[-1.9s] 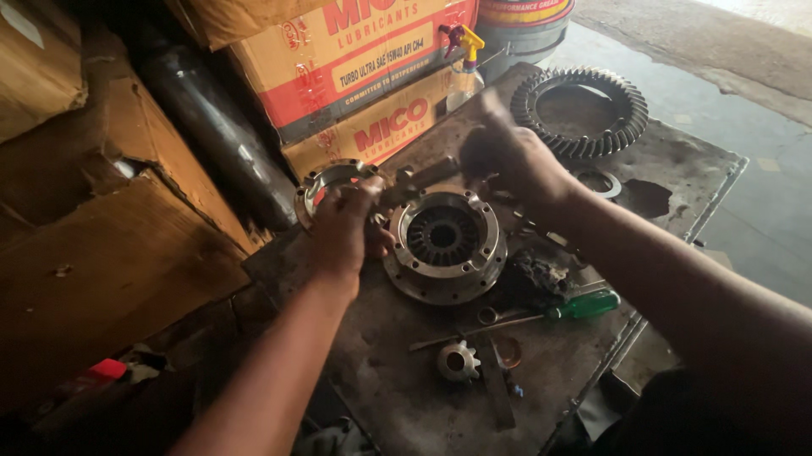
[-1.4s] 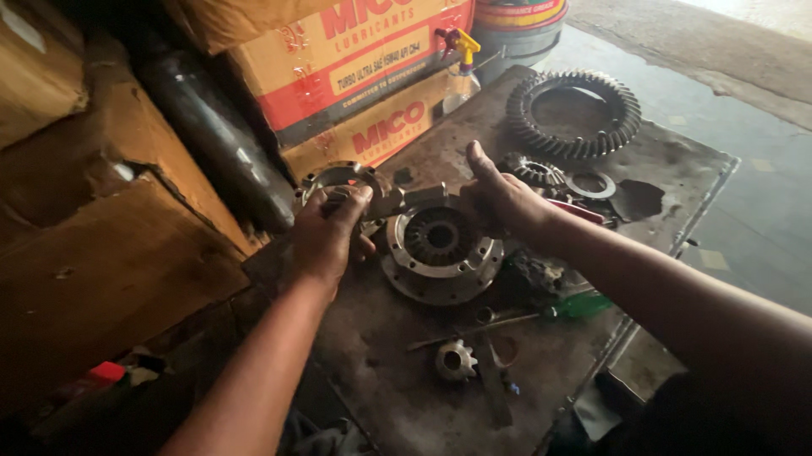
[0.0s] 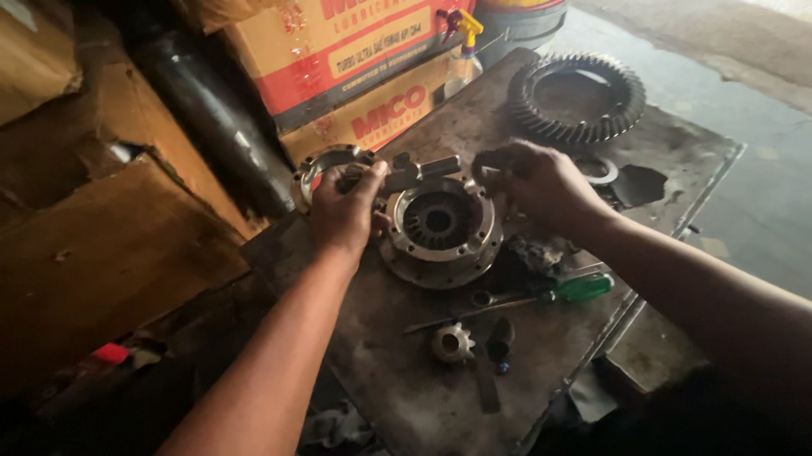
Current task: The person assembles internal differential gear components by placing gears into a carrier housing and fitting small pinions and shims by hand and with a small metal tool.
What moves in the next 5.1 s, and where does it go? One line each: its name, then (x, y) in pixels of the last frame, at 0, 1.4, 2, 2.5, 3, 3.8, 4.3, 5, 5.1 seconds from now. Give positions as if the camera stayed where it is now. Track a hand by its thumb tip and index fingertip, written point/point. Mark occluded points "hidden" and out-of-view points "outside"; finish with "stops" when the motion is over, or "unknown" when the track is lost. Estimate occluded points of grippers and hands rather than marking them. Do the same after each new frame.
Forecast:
steel cross shaft with bevel pinion: (398, 176) (376, 174) (381, 177) (383, 242) (405, 313) (399, 323) stops
small loose bevel pinion gear: (453, 343) (450, 341) (451, 342) (474, 307) (480, 250) (428, 227) (401, 183) (406, 170) (407, 168)
left hand: (378, 165)/(373, 175) (361, 161)/(351, 171) (362, 166)/(353, 175) (377, 224)/(359, 219) (406, 300)/(383, 262) (401, 190)/(409, 218) (378, 147)/(420, 166) (380, 133)/(423, 153) (376, 129)/(426, 151)
right hand: (489, 177)/(484, 163) (448, 351)/(430, 328) (463, 360)/(437, 326) (489, 340)/(461, 283) (480, 293)/(464, 235) (431, 260)/(422, 205) (503, 310)/(520, 298) (494, 278)/(481, 271) (475, 212)/(473, 199)

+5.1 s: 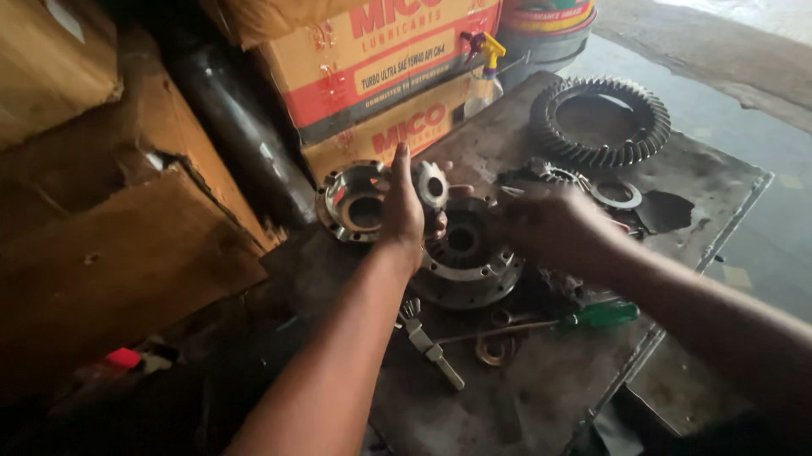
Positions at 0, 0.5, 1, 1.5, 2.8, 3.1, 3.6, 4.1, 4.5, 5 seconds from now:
small loose bevel pinion gear: (430, 186) (409, 211) (413, 198) (416, 183) (430, 180) (428, 183) (421, 180) stops
small dark piece of emery paper: hidden (402, 184) (410, 172) (420, 158) (440, 171) (438, 177) (427, 174) hidden hidden hidden
left hand: (400, 147)/(448, 169) (373, 163)/(416, 177) (365, 143)/(399, 144) (388, 137)/(424, 143) (407, 157)/(435, 149) (405, 156)/(429, 147) (397, 154)/(425, 146) (394, 149)/(429, 157) (393, 151)/(426, 151) (398, 155)/(431, 152)
right hand: (497, 231)/(494, 218) (409, 181)/(402, 164) (418, 228)/(399, 165) (428, 187)/(410, 152) (431, 159)/(435, 161) (435, 157)/(436, 162) (426, 158)/(431, 165) (422, 162)/(432, 140) (428, 156)/(411, 156) (429, 150)/(412, 153)

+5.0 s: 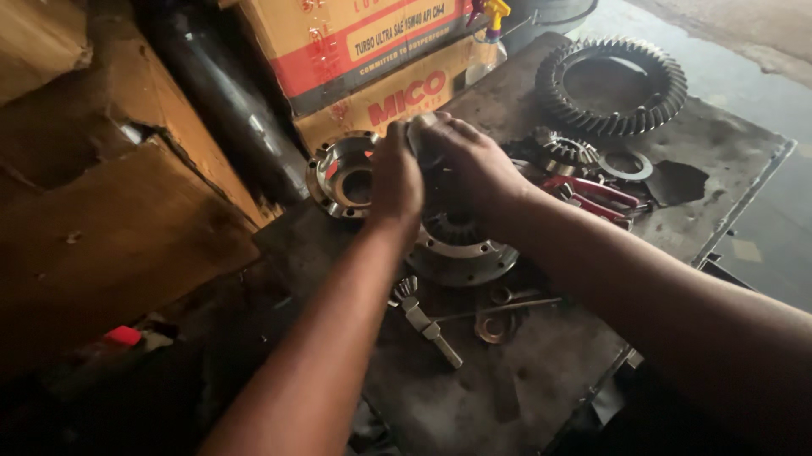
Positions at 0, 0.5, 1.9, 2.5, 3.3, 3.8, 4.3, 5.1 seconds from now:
small dark piece of emery paper: hidden hidden (421, 126) (435, 124) (446, 125) (431, 118) (425, 121) (435, 112)
left hand: (398, 121)/(434, 118) (389, 119)/(431, 117) (392, 108)/(422, 111) (349, 91)/(396, 81) (360, 92)/(419, 90) (359, 90)/(440, 100) (376, 96)/(448, 108) (379, 93)/(431, 90)
right hand: (431, 114)/(413, 118) (422, 126)/(411, 124) (433, 105)/(414, 111) (433, 109)/(423, 124) (437, 112)/(425, 129) (424, 127)/(425, 124) (432, 120)/(427, 129) (429, 122)/(421, 131)

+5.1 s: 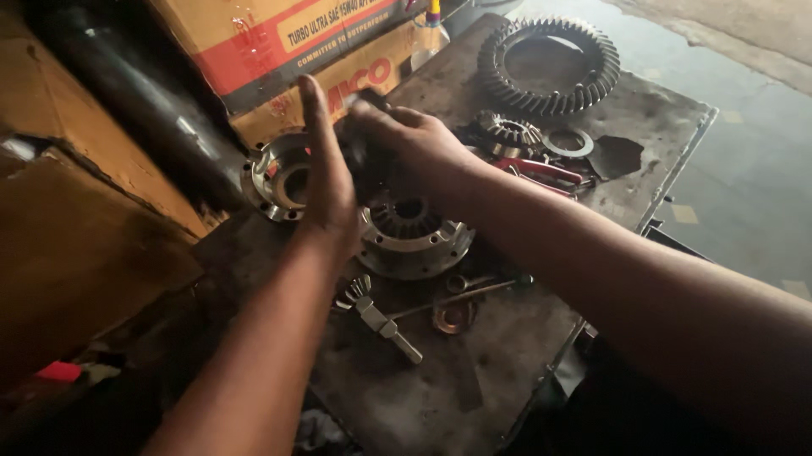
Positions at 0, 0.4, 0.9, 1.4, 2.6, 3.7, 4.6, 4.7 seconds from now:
small loose bevel pinion gear: (357, 152) (351, 146) (345, 144) (345, 142) (317, 143) hidden hidden (320, 143)
small dark piece of emery paper: (365, 108) (366, 101) (402, 82) (392, 87) (327, 147) hidden hidden (334, 128)
left hand: (295, 90)/(361, 86) (321, 99)/(377, 101) (289, 103)/(363, 134) (295, 99)/(345, 135) (289, 113)/(333, 113) (300, 104)/(348, 114) (305, 101)/(345, 121) (285, 93)/(321, 130)
right hand: (357, 119)/(356, 128) (364, 99)/(362, 128) (408, 85)/(408, 81) (399, 96)/(398, 80) (308, 200)/(328, 117) (294, 206)/(332, 117) (336, 147)/(328, 120) (345, 144)/(330, 119)

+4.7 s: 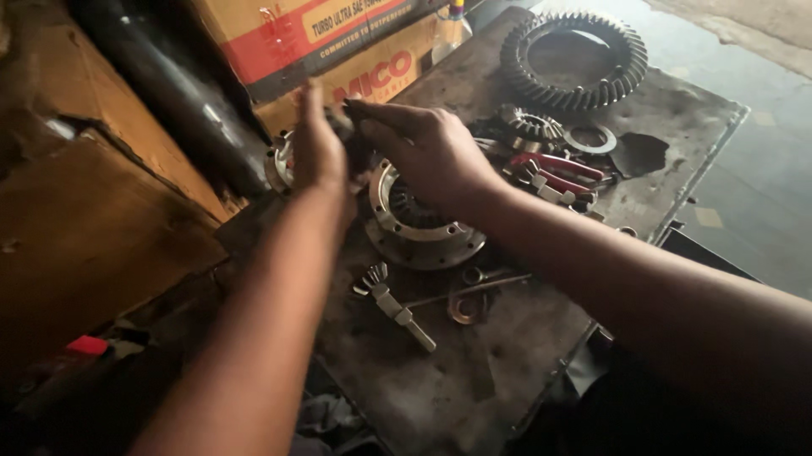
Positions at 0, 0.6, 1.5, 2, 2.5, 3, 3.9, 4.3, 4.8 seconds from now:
small loose bevel pinion gear: (340, 128) (326, 122) (331, 115) (334, 119) (326, 112) (323, 103) (310, 104) (313, 100) (337, 112)
small dark piece of emery paper: (355, 111) (343, 114) (342, 93) (339, 109) (341, 117) hidden hidden hidden hidden
left hand: (308, 77)/(342, 115) (288, 76)/(348, 76) (278, 73)/(328, 81) (296, 75)/(346, 90) (301, 102)/(332, 96) (299, 94)/(330, 88) (276, 80)/(312, 89) (281, 92)/(312, 84) (314, 82)/(350, 73)
right hand: (367, 128)/(352, 103) (337, 170)/(346, 103) (365, 117)/(358, 98) (373, 119)/(351, 96) (327, 169)/(336, 93) (321, 170)/(334, 86) (316, 214)/(331, 103) (316, 191)/(318, 93) (356, 125)/(340, 101)

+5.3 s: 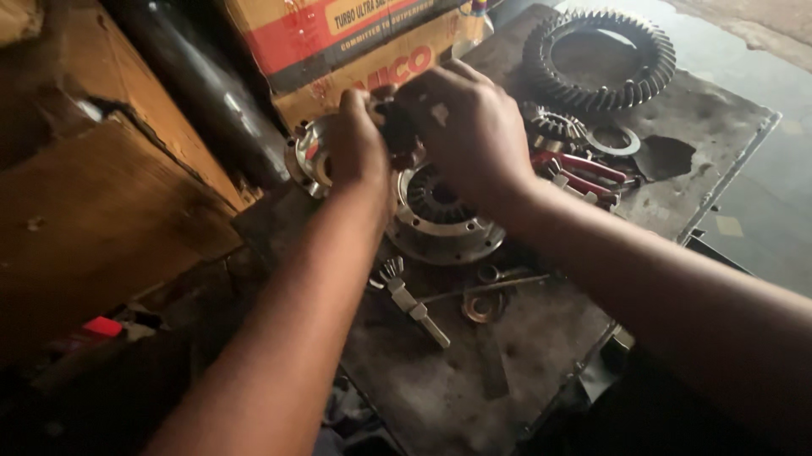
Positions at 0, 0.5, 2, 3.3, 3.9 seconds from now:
left hand: (358, 89)/(389, 87) (326, 59)/(358, 69) (337, 22)/(420, 44) (364, 67)/(408, 79) (363, 77)/(410, 88)
right hand: (406, 101)/(399, 90) (366, 175)/(385, 88) (398, 172)/(374, 88) (381, 150)/(408, 78) (362, 150)/(395, 72)

